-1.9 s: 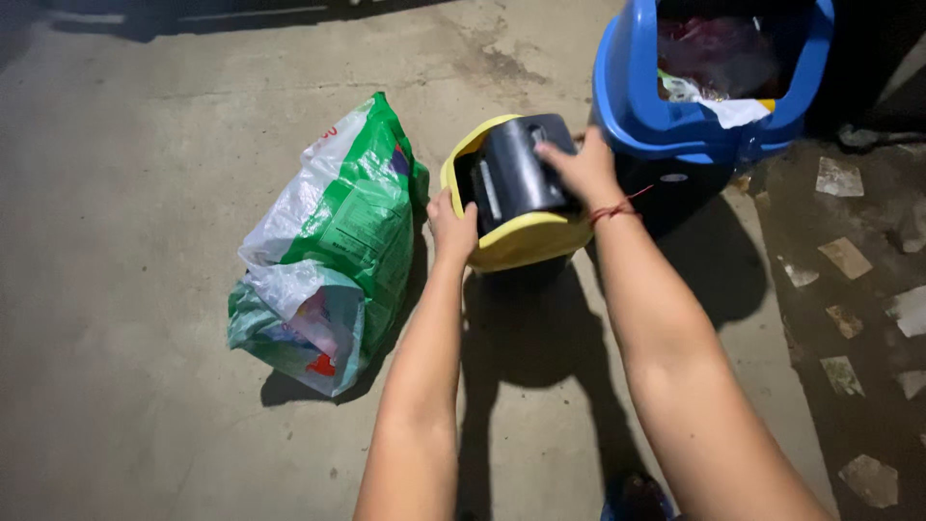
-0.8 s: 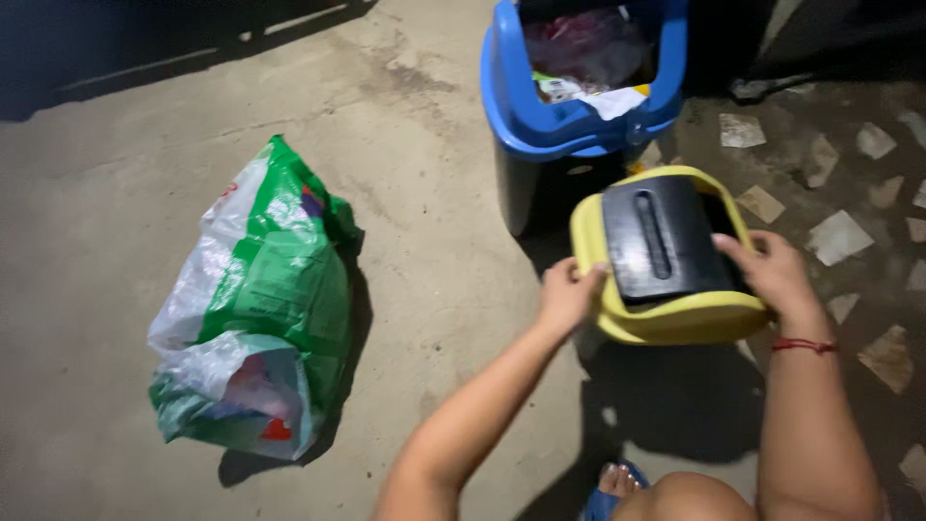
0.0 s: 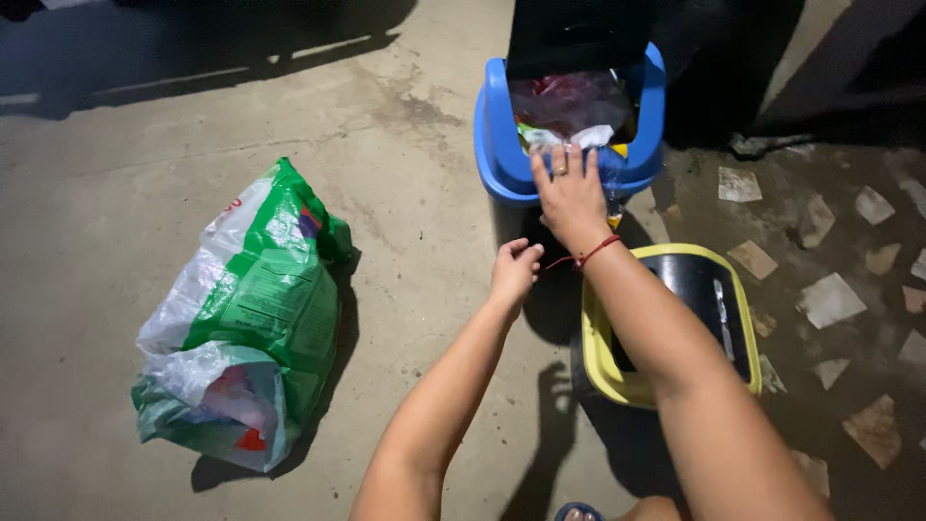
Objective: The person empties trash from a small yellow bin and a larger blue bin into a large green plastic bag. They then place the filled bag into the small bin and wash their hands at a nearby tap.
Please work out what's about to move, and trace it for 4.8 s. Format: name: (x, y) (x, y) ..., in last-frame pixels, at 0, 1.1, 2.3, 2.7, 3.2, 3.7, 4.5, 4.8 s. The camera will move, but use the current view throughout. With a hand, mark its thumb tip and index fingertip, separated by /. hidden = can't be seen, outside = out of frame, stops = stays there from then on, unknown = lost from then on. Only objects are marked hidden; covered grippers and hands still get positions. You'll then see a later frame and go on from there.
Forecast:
large black bin: (564, 174) (394, 184) (369, 152) (358, 120) stops
blue bin lid with black flap: (569, 113) (374, 112) (554, 84) (539, 159) (537, 109) stops
green and white rice sack: (246, 318) (246, 318) (246, 318) (246, 318) (246, 318) (246, 318) (102, 211) (68, 248)
crumpled red and white plastic bag: (570, 104) (570, 104) (570, 104) (570, 104) (570, 104) (570, 104) (570, 104) (369, 74)
left hand: (538, 249)/(527, 242) (332, 225)/(357, 228) (424, 182)/(401, 153) (423, 171)/(384, 127) (420, 164)/(372, 122) (277, 281)/(262, 239) outside (152, 193)/(155, 169)
right hand: (549, 216)/(539, 151) (388, 218)/(369, 148) (541, 111)/(598, 95) (542, 177)/(572, 178) (448, 163)/(460, 121) (441, 158)/(433, 146) (416, 154)/(426, 91) (409, 168)/(396, 75)

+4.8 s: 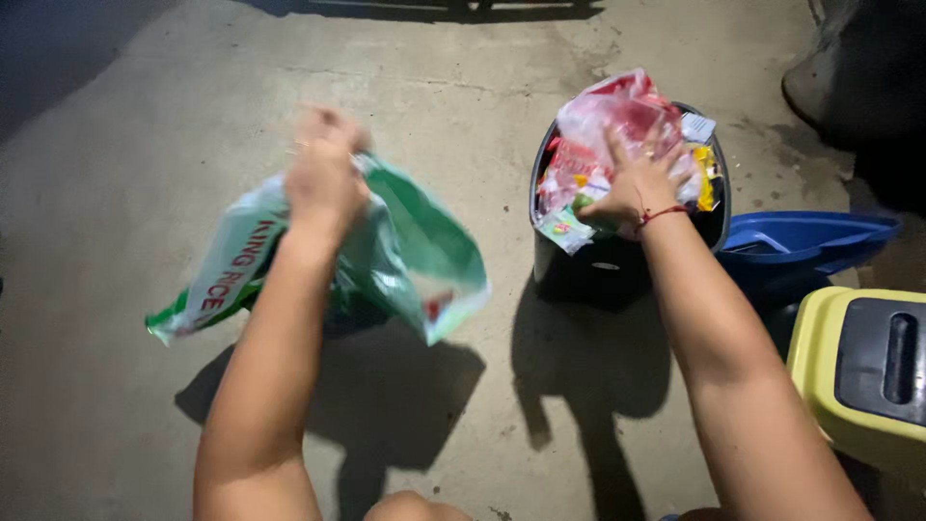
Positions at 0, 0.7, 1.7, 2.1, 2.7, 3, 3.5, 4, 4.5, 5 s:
green and white rice sack: (340, 253) (388, 195) (434, 209) (414, 213) (457, 177) (453, 169) (437, 187) (413, 218) (392, 212) (430, 235)
crumpled red and white plastic bag: (615, 133) (622, 133) (458, 167) (471, 198) (471, 198) (471, 198) (471, 198) hidden hidden hidden
bunch of colorful snack wrappers: hidden (576, 137) (576, 137) (576, 137) (576, 137) (563, 141) (587, 116) (488, 143) (511, 180) (507, 242)
left hand: (346, 168)/(361, 148) (364, 148)/(376, 103) (443, 177)/(419, 84) (455, 177)/(412, 93) (456, 183)/(431, 99) (459, 187)/(437, 109) (466, 187)/(441, 104) (441, 161)/(408, 88) (493, 206)/(483, 114) (465, 201)/(436, 137)
right hand: (578, 222)/(605, 126) (619, 156)/(629, 131) (442, 204)/(438, 187) (512, 252)/(481, 177) (531, 212)/(553, 109) (549, 184)/(537, 161) (606, 143)/(595, 121) (487, 207)/(479, 196) (477, 222)/(458, 177) (508, 222)/(482, 188)

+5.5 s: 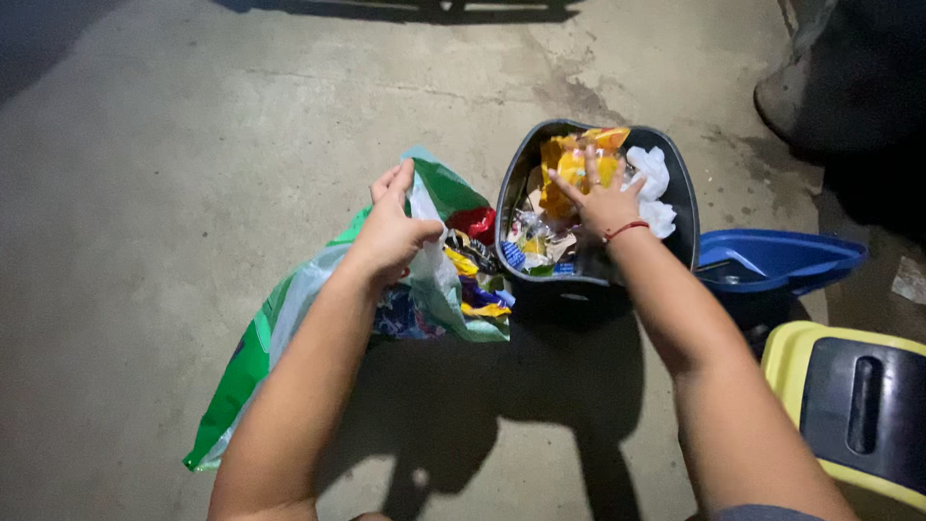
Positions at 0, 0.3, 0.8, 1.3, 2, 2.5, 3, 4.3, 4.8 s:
green and white rice sack: (383, 282) (376, 286) (367, 292) (369, 292) (340, 290) (349, 286) (343, 298) (334, 291) (336, 307)
yellow wrapper with white plastic: (590, 171) (590, 175) (597, 184) (497, 194) (438, 286) hidden hidden hidden hidden
crumpled brown paper: (591, 246) (591, 246) (591, 246) (591, 246) (591, 246) (567, 217) (570, 244) (475, 252) (459, 275)
clear and black plastic wrapper: hidden hidden hidden hidden hidden hidden hidden (542, 226) (514, 195)
left hand: (435, 229)/(409, 159) (430, 238)/(406, 170) (432, 236)/(405, 170) (435, 205)/(405, 142) (374, 237)/(338, 162) (424, 232)/(388, 160) (428, 239)/(394, 170) (442, 219)/(413, 138) (418, 233)/(382, 167)
right hand: (580, 241)/(552, 172) (576, 239)/(566, 183) (584, 217)/(584, 183) (474, 244)/(496, 204) (443, 274)/(427, 254) (576, 285)/(548, 213) (572, 262)/(551, 237) (413, 242)/(405, 218) (518, 237)/(505, 189)

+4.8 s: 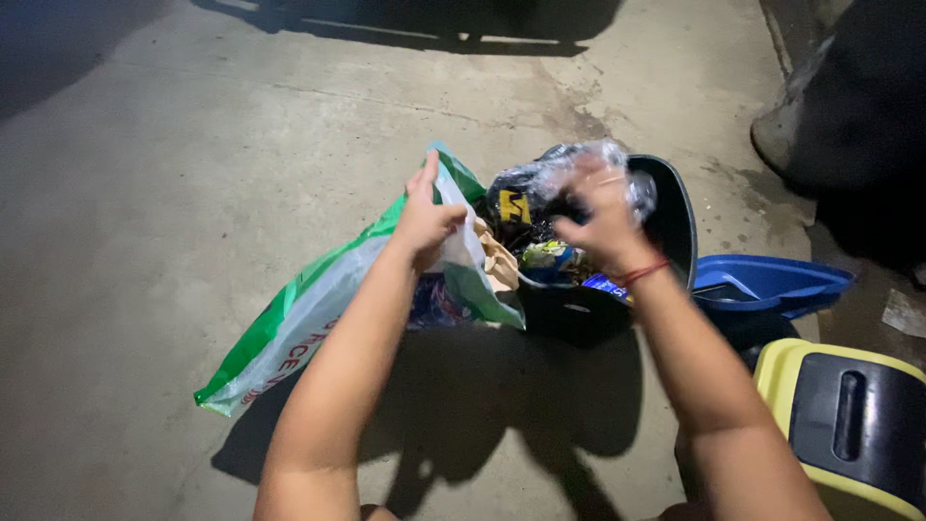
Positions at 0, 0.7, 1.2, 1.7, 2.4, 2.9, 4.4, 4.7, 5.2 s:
large black bin: (596, 246) (596, 246) (596, 246) (596, 246) (635, 204) (643, 210) (621, 284) (589, 262) (595, 268)
green and white rice sack: (376, 275) (375, 272) (395, 242) (434, 228) (435, 230) (413, 218) (475, 224) (449, 196) (453, 198)
clear and black plastic wrapper: (557, 185) (470, 247) hidden hidden hidden hidden hidden hidden hidden
left hand: (462, 213)/(434, 149) (439, 203)/(417, 127) (390, 156)/(387, 72) (456, 155)/(438, 72) (459, 202)/(457, 132) (471, 148)/(483, 92) (601, 264)/(605, 223) (523, 283)/(519, 254) (508, 261)/(499, 244)
right hand: (554, 228)/(549, 179) (440, 228)/(437, 206) (443, 269)/(426, 232) (438, 248)/(429, 221) (700, 242)/(709, 244) (728, 234)/(738, 231) (616, 235)/(636, 231) (620, 232)/(645, 236) (631, 232)/(656, 238)

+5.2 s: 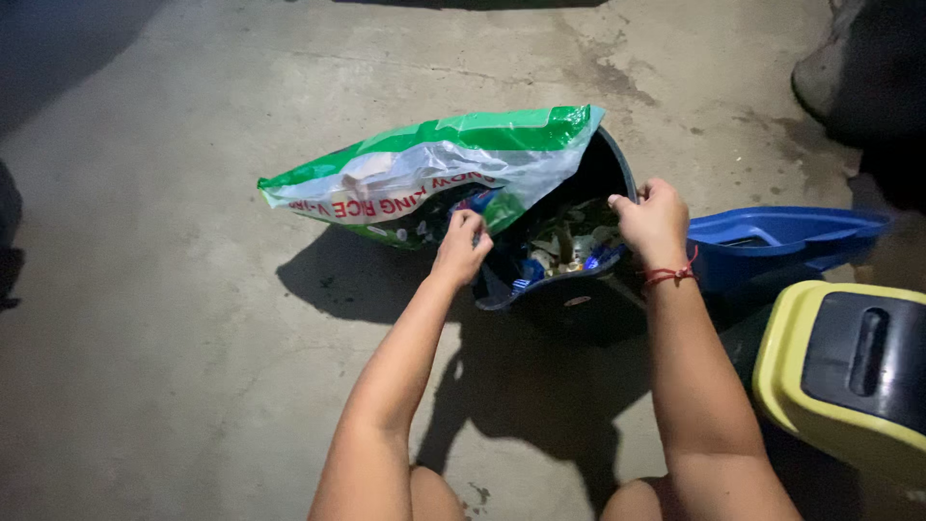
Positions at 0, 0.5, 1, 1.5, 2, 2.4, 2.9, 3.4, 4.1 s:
large black bin: (572, 239) (596, 226) (607, 220) (611, 227) (611, 230) (615, 212) (624, 213) (614, 219) (572, 237)
green and white rice sack: (431, 177) (432, 182) (431, 193) (432, 196) (422, 198) (428, 186) (431, 186) (432, 183) (389, 187)
left hand: (492, 237)/(482, 220) (521, 301)/(494, 263) (532, 289)/(544, 263) (565, 222)/(532, 204) (580, 203)/(550, 219) (575, 226)/(549, 212) (591, 236)/(557, 209) (599, 215)/(555, 192) (559, 186)/(543, 165)
right hand: (613, 199)/(639, 203) (643, 192)/(670, 202) (643, 199)/(668, 216) (611, 209)/(627, 221) (586, 201)/(586, 216) (580, 218)/(579, 228) (569, 182)/(580, 168) (583, 145)/(588, 153) (573, 338)/(567, 341)

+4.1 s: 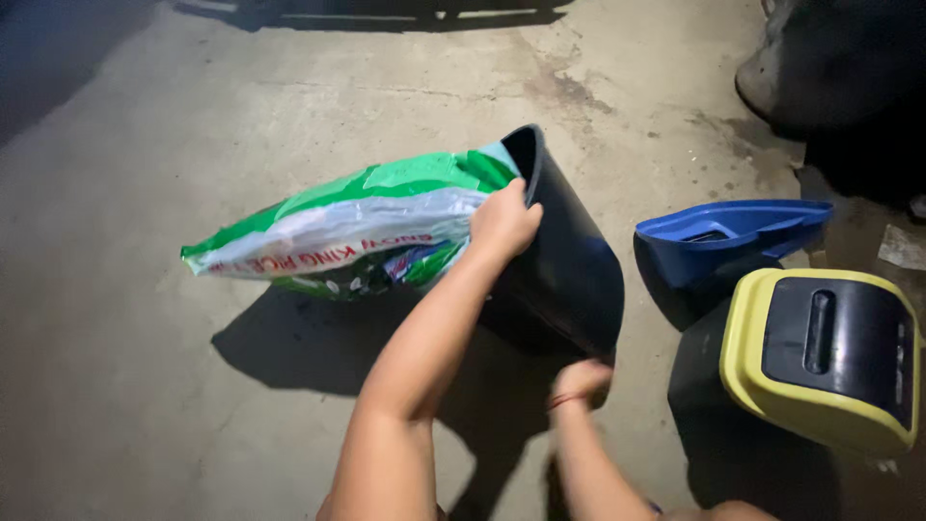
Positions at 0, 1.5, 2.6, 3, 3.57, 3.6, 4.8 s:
large black bin: (557, 253) (500, 238) (447, 102) (447, 122) (438, 82) (439, 73) (452, 100)
green and white rice sack: (373, 224) (287, 516) (382, 336) (372, 386) (365, 337) stops
left hand: (538, 205)/(520, 186) (131, 348)/(175, 313) (139, 211)/(184, 194) (144, 207)/(192, 198) (119, 159)/(161, 157) (120, 158)/(164, 155) (199, 175)/(233, 170)
right hand: (572, 348)/(566, 352) (534, 215)/(508, 194) (580, 186)/(547, 146) (635, 131)/(587, 80) (670, 72)/(604, 19) (666, 72)/(601, 18) (659, 92)/(652, 76)

